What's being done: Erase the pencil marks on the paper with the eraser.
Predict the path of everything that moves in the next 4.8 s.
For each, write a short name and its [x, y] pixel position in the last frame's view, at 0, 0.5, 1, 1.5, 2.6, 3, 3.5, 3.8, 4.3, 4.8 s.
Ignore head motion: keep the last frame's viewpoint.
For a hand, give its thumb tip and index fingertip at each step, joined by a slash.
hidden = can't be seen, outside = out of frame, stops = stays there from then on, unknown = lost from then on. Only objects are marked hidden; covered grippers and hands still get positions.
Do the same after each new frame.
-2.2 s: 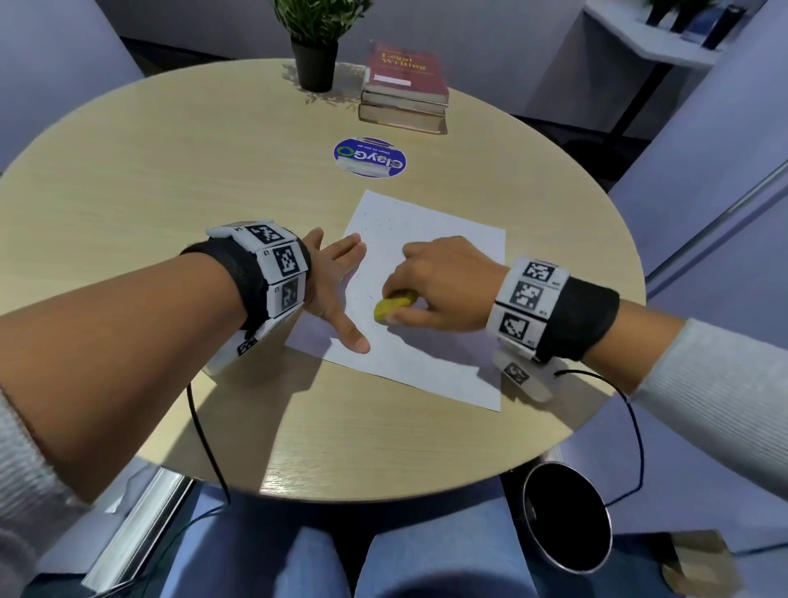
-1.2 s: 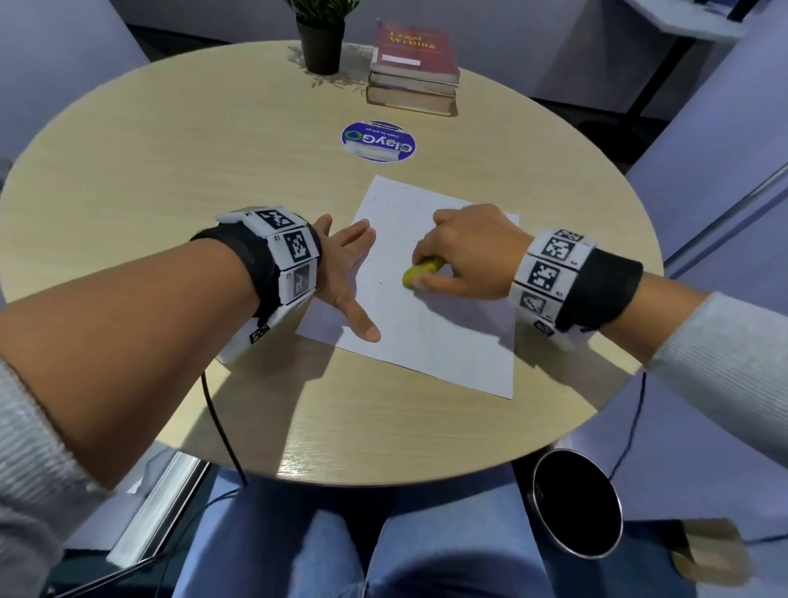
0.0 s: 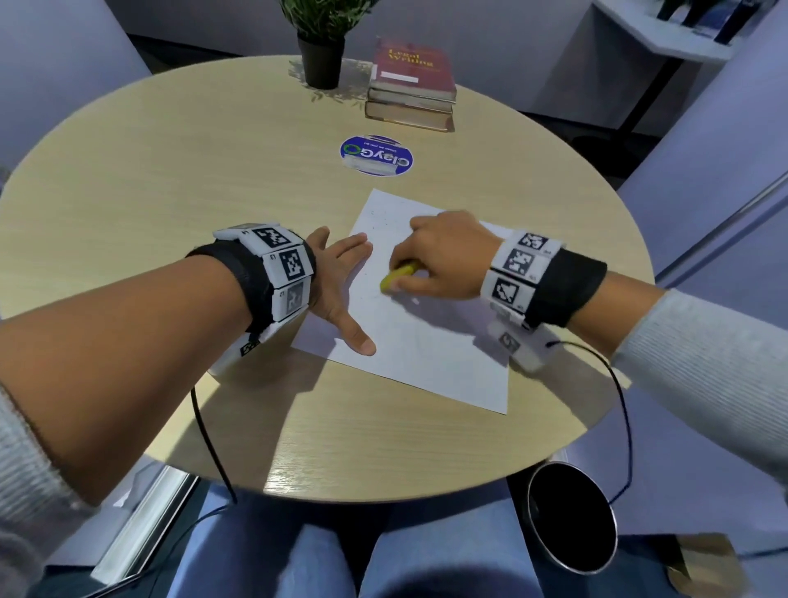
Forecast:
yellow eraser: [398, 276] [365, 290] [363, 274] [338, 307] [342, 325] [367, 275] [372, 278] [374, 283] [376, 289] [377, 298]
left hand: [373, 346]/[366, 241] [372, 350]/[378, 246] [326, 355]/[352, 254] stops
right hand: [383, 278]/[394, 267] [358, 291]/[363, 281] [352, 277]/[360, 259] [326, 311]/[331, 293] [326, 329]/[352, 316] [342, 289]/[363, 276] [351, 289]/[370, 279] [355, 292]/[375, 284] [357, 300]/[372, 292] [357, 314]/[369, 299]

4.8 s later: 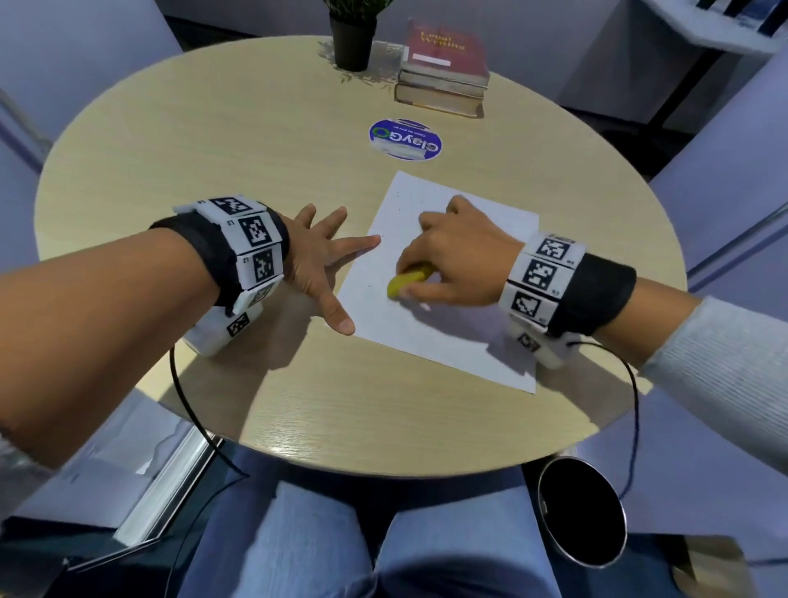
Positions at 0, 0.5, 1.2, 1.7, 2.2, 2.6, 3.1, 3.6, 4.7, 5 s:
yellow eraser: [408, 280] [407, 260] [403, 283] [413, 272] [422, 260] [391, 287] [406, 297] [423, 262] [435, 259] [429, 273]
left hand: [353, 337]/[377, 235] [384, 320]/[401, 232] [375, 334]/[396, 236] [375, 336]/[393, 236] [376, 336]/[393, 236] [375, 337]/[397, 238] [373, 336]/[392, 237] [377, 335]/[393, 237] [420, 339]/[410, 233] [413, 344]/[411, 235]
right hand: [389, 294]/[397, 281] [395, 264]/[405, 254] [393, 288]/[406, 277] [399, 283]/[413, 270] [406, 272]/[425, 260] [385, 292]/[386, 277] [400, 301]/[411, 287] [408, 272]/[424, 258] [422, 259]/[443, 255] [417, 280]/[436, 274]

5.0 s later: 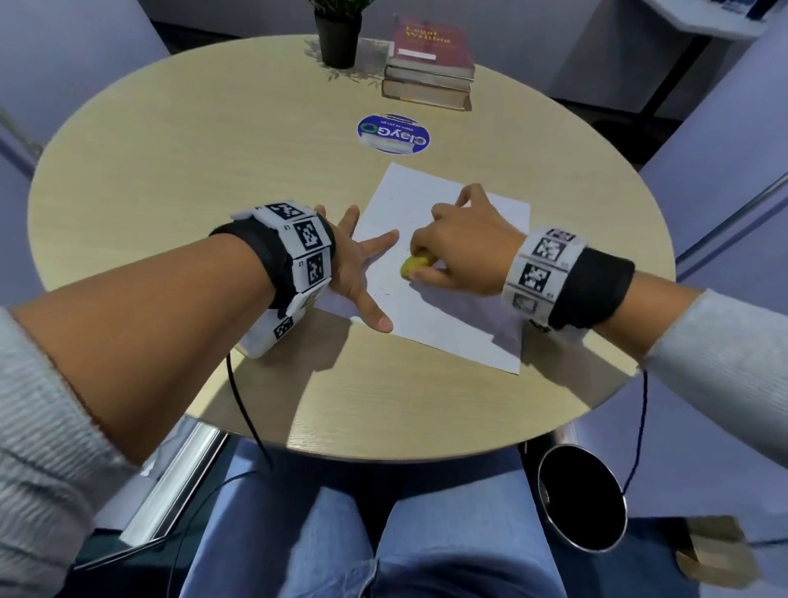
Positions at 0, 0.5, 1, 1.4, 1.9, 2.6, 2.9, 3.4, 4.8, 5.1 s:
yellow eraser: [417, 263] [428, 256] [428, 260] [446, 242] [460, 236] [438, 235] [433, 231] [431, 242] [443, 249] [435, 266]
white sheet of paper: [438, 263] [438, 263] [438, 263] [424, 254] [415, 247] [409, 246] stops
left hand: [403, 332]/[399, 226] [400, 332]/[398, 227] [397, 328]/[397, 227] [388, 320]/[386, 226] [410, 291]/[415, 197] [406, 313]/[412, 213] [407, 310]/[413, 211] [408, 311]/[412, 212] [396, 309]/[412, 216] [406, 317]/[426, 224]
right hand: [406, 270]/[425, 264] [414, 263]/[433, 256] [412, 270]/[430, 261] [437, 245]/[445, 235] [452, 233]/[464, 228] [426, 235]/[440, 222] [420, 233]/[431, 219] [420, 244]/[434, 233] [438, 251]/[449, 239] [433, 260]/[447, 251]

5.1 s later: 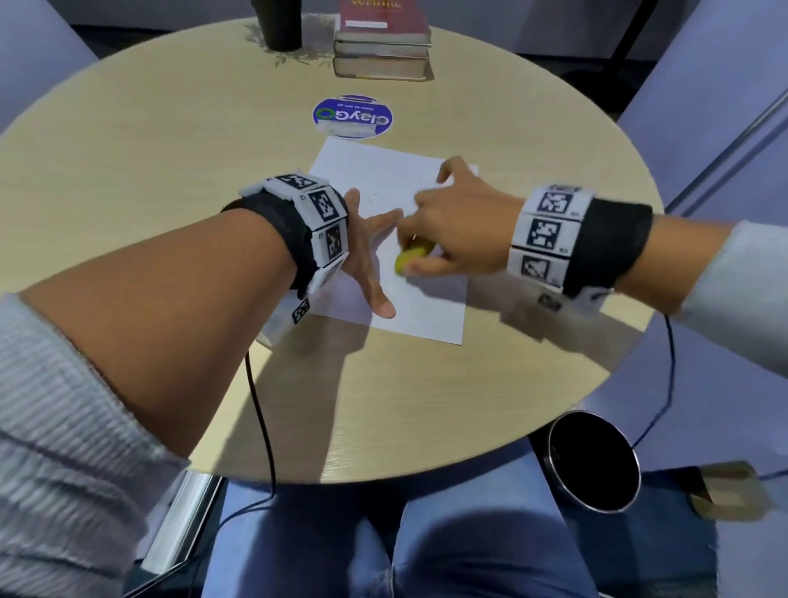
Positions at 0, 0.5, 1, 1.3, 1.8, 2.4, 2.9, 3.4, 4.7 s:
yellow eraser: [414, 256] [420, 236] [434, 219] [429, 225] [412, 221] [423, 250] [448, 225] [421, 253] [444, 224]
left hand: [389, 317]/[399, 211] [395, 318]/[406, 207] [396, 319]/[403, 205] [397, 320]/[403, 208] [393, 319]/[407, 215] [394, 323]/[402, 210] [412, 298]/[401, 191] [397, 310]/[395, 209] [405, 316]/[402, 209]
right hand: [410, 251]/[424, 238] [411, 240]/[426, 231] [420, 230]/[433, 218] [414, 234]/[430, 226] [398, 230]/[408, 218] [417, 253]/[430, 242] [436, 224]/[445, 213] [414, 255]/[428, 243] [424, 234]/[443, 230]

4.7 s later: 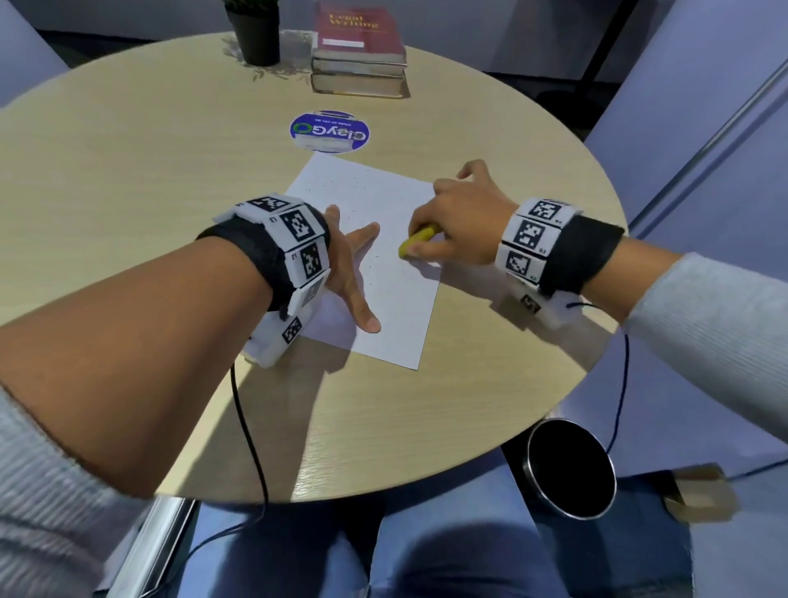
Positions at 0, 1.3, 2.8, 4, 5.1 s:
yellow eraser: [417, 239] [410, 278] [428, 237] [424, 278] [453, 243]
right hand: [398, 248]/[417, 244] [398, 281]/[415, 274] [407, 247]/[429, 243] [413, 281]/[434, 274] [440, 251]/[445, 240]

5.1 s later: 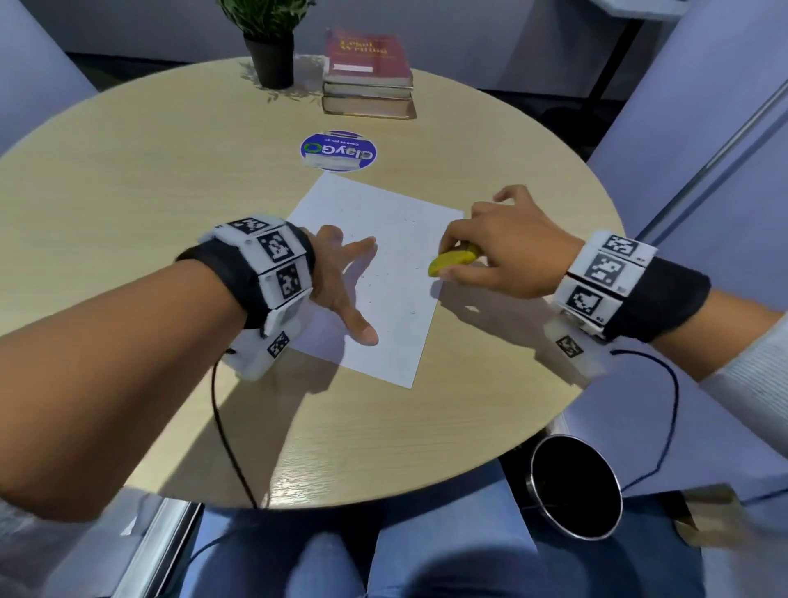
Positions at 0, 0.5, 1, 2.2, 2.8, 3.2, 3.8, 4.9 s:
yellow eraser: [453, 259] [425, 285] [419, 288] [434, 276] [426, 292] [418, 301] [419, 279] [410, 275]
white sheet of paper: [363, 274] [363, 274] [363, 274] [373, 253] stops
left hand: [381, 348]/[371, 241] [392, 381]/[380, 277] [382, 372]/[381, 268] [390, 346]/[385, 252] stops
right hand: [440, 266]/[446, 256] [417, 289]/[428, 276] [414, 296]/[431, 287] [420, 280]/[436, 270] [415, 295]/[430, 286] [406, 304]/[421, 293] [404, 284]/[419, 274] [392, 284]/[407, 268]

